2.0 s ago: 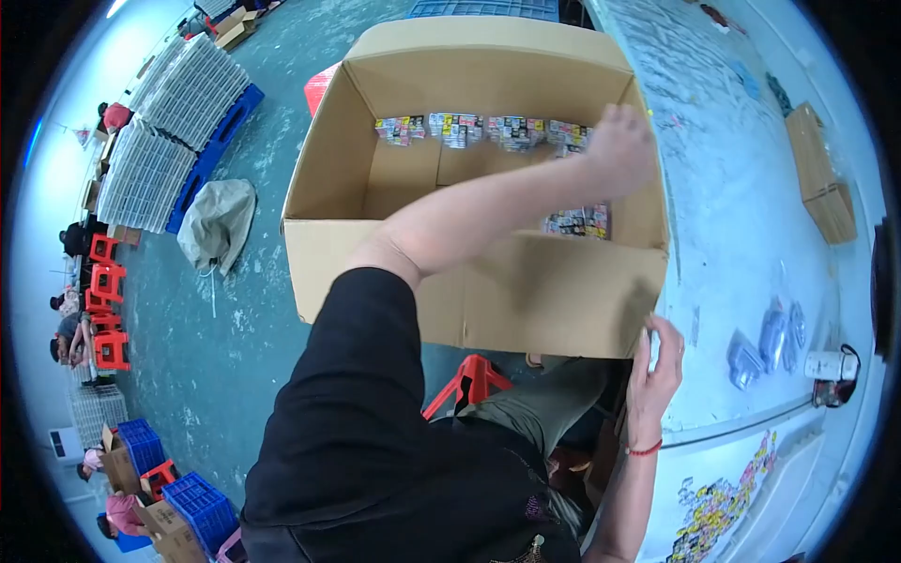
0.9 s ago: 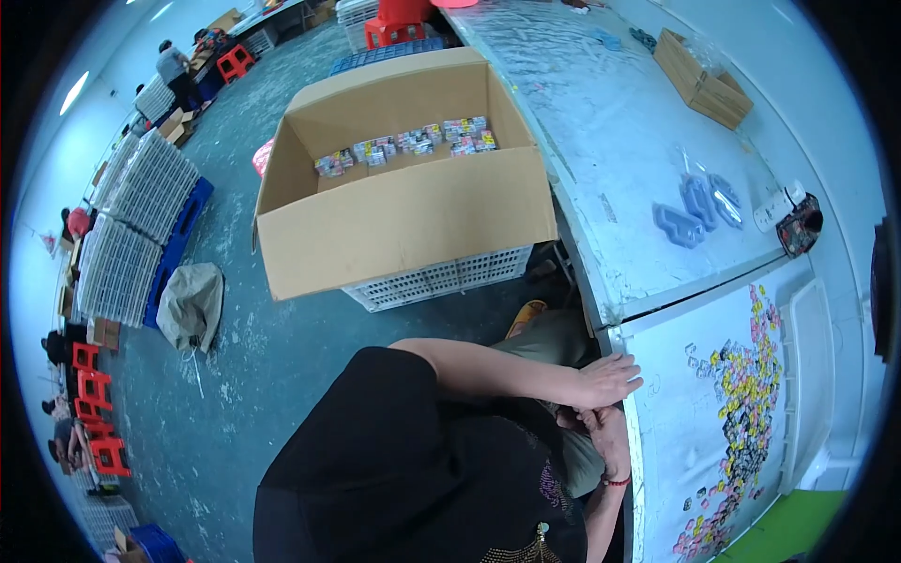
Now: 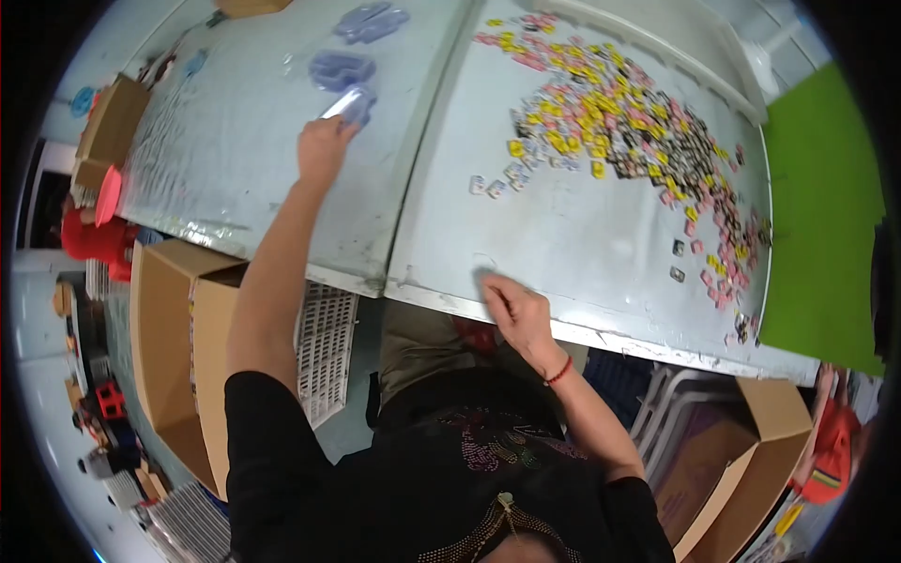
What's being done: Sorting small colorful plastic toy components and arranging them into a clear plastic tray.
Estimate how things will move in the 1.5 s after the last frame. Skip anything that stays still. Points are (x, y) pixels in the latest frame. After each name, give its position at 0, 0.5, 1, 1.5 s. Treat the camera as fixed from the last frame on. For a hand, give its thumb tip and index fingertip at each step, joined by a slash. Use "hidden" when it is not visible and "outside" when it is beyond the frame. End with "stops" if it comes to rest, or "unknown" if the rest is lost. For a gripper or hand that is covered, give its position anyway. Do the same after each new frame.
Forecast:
left hand: (354, 126)/(341, 130) (406, 131)/(392, 107) (438, 142)/(449, 126) (504, 250)/(524, 232)
right hand: (491, 290)/(490, 278) (493, 293)/(491, 282) (515, 281)/(510, 265) (630, 269)/(635, 256)

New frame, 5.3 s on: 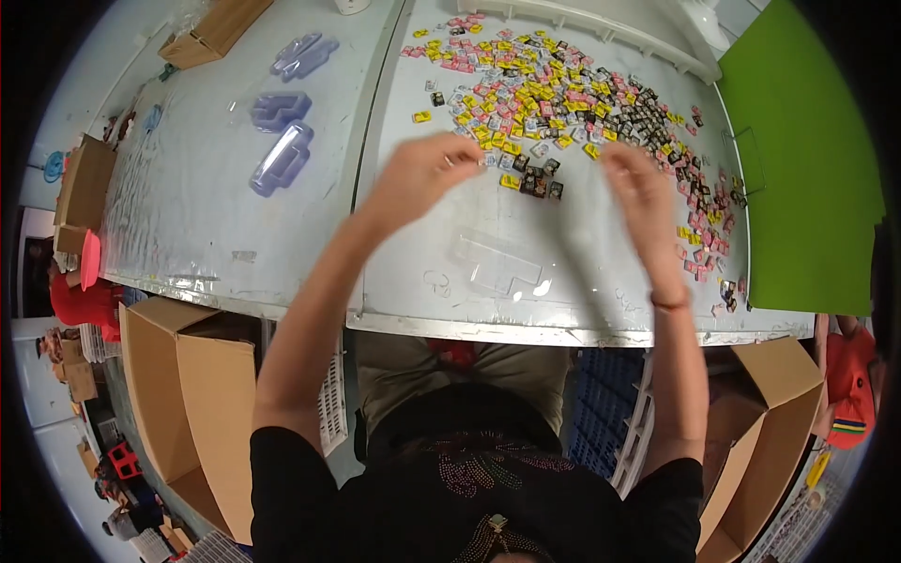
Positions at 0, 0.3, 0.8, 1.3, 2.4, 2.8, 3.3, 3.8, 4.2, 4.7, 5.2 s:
yellow toy piece: (510, 182) (509, 188) (514, 191) (514, 208) (504, 206) (504, 206) (504, 206) (511, 206) stops
row of black toy pieces: (536, 187) (534, 186) (542, 191) (538, 210) stops
yellow toy piece: hidden hidden hidden hidden hidden hidden (481, 204) (487, 204) (491, 204) (497, 204) (501, 208)
pale blue toy piece: hidden hidden hidden hidden hidden hidden (577, 218) (568, 214) (560, 214) (559, 212) hidden
left hand: (478, 171)/(476, 161) (501, 191)/(502, 172) (518, 202)/(519, 178) (521, 221)/(528, 199) (512, 138)/(516, 122) (518, 137)/(517, 121) (478, 217)/(483, 199) (506, 217)/(521, 198) (510, 228)/(520, 196) (484, 219)/(494, 190) (506, 222)/(518, 195)
right hand: (604, 169)/(603, 147) (546, 202)/(548, 178) (549, 209)/(548, 183) (546, 217)/(545, 195) (544, 161)/(544, 147) (546, 164)/(543, 148) (582, 230)/(578, 203) (571, 228)/(571, 197) (563, 232)/(562, 195) (554, 228)/(556, 192) (542, 227)/(542, 201)

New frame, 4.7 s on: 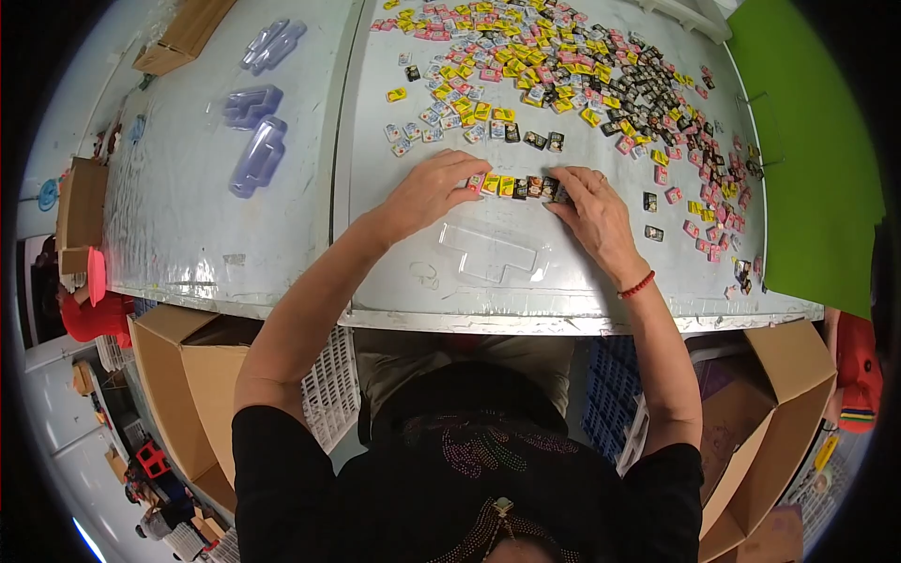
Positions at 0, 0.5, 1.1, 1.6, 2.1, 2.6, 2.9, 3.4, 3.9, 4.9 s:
clear plastic tray: (490, 251) (490, 251) (490, 251) (490, 251) (490, 251) (496, 249) (491, 254) (495, 256) (504, 249) (508, 232)
yellow toy piece: (505, 186) (506, 189) (508, 190) (477, 251) (475, 234) (477, 236) stops
row of black toy pieces: (534, 187) (529, 192) (530, 191) (496, 254) (500, 238) (506, 240) stops
yellow toy piece: (490, 184) (494, 189) hidden hidden (463, 232) (460, 234) stops
pale blue toy piece: (559, 190) hidden hidden hidden hidden (536, 244) (536, 243) (537, 245) (544, 241) hidden
pink toy piece: (476, 180) hidden hidden hidden hidden hidden (434, 243) (453, 245) hidden hidden
left hand: (476, 201)/(485, 169) (500, 203)/(512, 174) (509, 199)/(519, 176) (476, 263)/(487, 242) (466, 252)/(472, 226) (458, 257)/(461, 218) (450, 263)/(452, 226) (452, 255)/(457, 237) (459, 248)/(461, 235) (481, 222)/(467, 219)
right hand: (554, 208)/(554, 169) (541, 207)/(539, 179) (542, 199)/(541, 176) (509, 267)/(513, 242) (525, 257)/(527, 234) (552, 253)/(553, 236) (551, 255)/(551, 235) (554, 255)/(554, 238) (554, 250)/(556, 234) (548, 237)/(553, 219)

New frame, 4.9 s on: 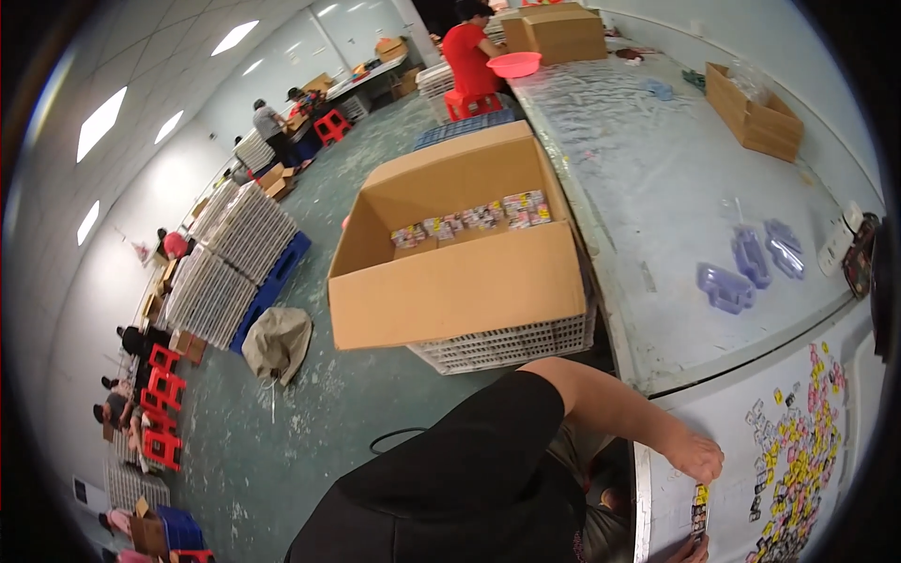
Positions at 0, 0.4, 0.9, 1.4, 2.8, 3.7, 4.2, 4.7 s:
left hand: (697, 487)/(696, 475) (701, 486)/(698, 477) (697, 494)/(694, 492) (651, 491)/(698, 472) (698, 505)/(738, 485) (767, 438)/(779, 438) (765, 449)/(775, 446) (768, 460)/(779, 455)

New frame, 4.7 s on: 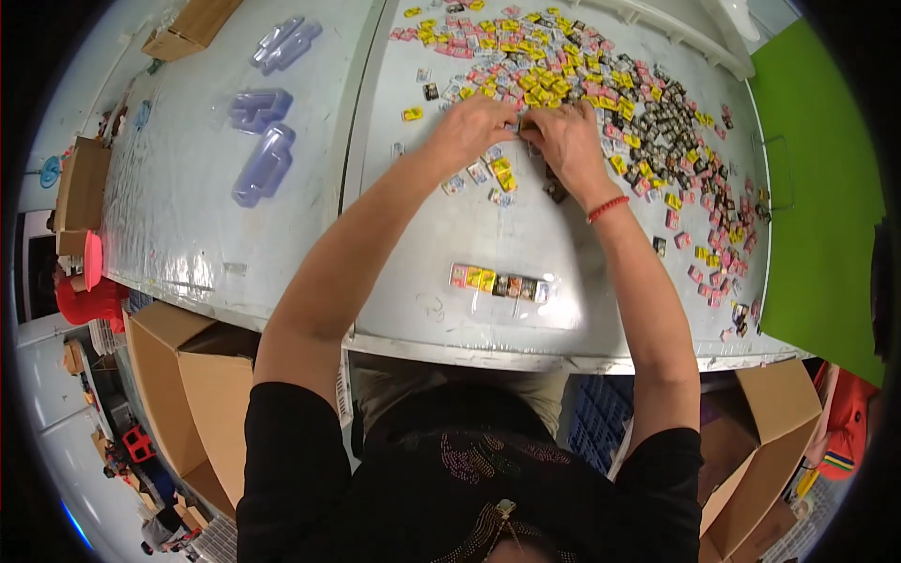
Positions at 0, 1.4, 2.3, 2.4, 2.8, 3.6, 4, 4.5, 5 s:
clear plastic tray: (497, 293) (497, 293) (497, 293) (497, 293) (495, 291) (374, 252) stops
stack of bluish plastic trays: (265, 165) (265, 165) (265, 165) (265, 165) (265, 165) (265, 165) (282, 162) (284, 165) (276, 172)
yellow toy piece: (487, 280) (487, 280) (487, 280) (487, 280) (483, 280) (361, 244) stops
row of black toy pieces: (514, 286) (514, 286) (514, 286) (514, 286) (510, 284) (385, 244) stops
yellow toy piece: (474, 277) (474, 277) (474, 277) (474, 277) (468, 278) (350, 245) stops
pale blue toy piece: (541, 291) (541, 291) (541, 291) (541, 291) (536, 291) (411, 244) stops
pink, blue and yellow toy pieces: (514, 128) (499, 312) (494, 302) (495, 303) (491, 305) (373, 266) stops
left hand: (508, 141)/(510, 122) (483, 319)/(493, 306) (475, 322)/(486, 308) (475, 326)/(483, 309) (457, 269)/(456, 245) (318, 205)/(312, 191) (291, 180)/(285, 174) (285, 178)/(286, 172) (355, 216)/(356, 208)
right hand: (526, 135)/(532, 130) (513, 314)/(515, 302) (510, 322)/(510, 306) (509, 324)/(509, 306) (552, 293)/(560, 271) (491, 280)/(491, 257) (490, 285)/(488, 264) (488, 288)/(485, 272) (520, 282)/(519, 270)

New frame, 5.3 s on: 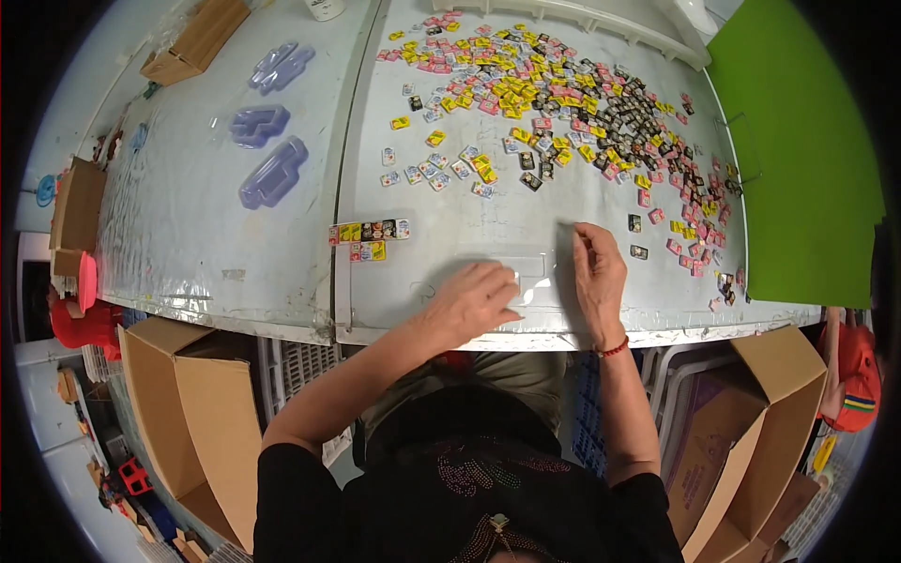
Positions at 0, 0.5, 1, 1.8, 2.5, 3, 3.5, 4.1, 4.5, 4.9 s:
blue, yellow and black toy pieces: hidden hidden (493, 180) (514, 186) (516, 206) (517, 208) (511, 218) (511, 218) hidden hidden
left hand: (507, 301)/(506, 285) (484, 195)/(476, 176) (489, 196)/(487, 170) (514, 202)/(516, 173) (418, 180)/(420, 163) (480, 216)/(493, 190) (490, 224)/(497, 193) (534, 199)/(541, 184) (585, 206)/(595, 191) (564, 229)/(574, 205)
right hand: (576, 236)/(577, 226) (532, 184)/(533, 170) (508, 182)/(512, 172) (537, 191)/(534, 175) (552, 216)/(550, 192) (553, 222)/(553, 200) (559, 216)/(562, 194) (637, 208)/(644, 195) (654, 219)/(661, 207) (603, 224)/(606, 203)

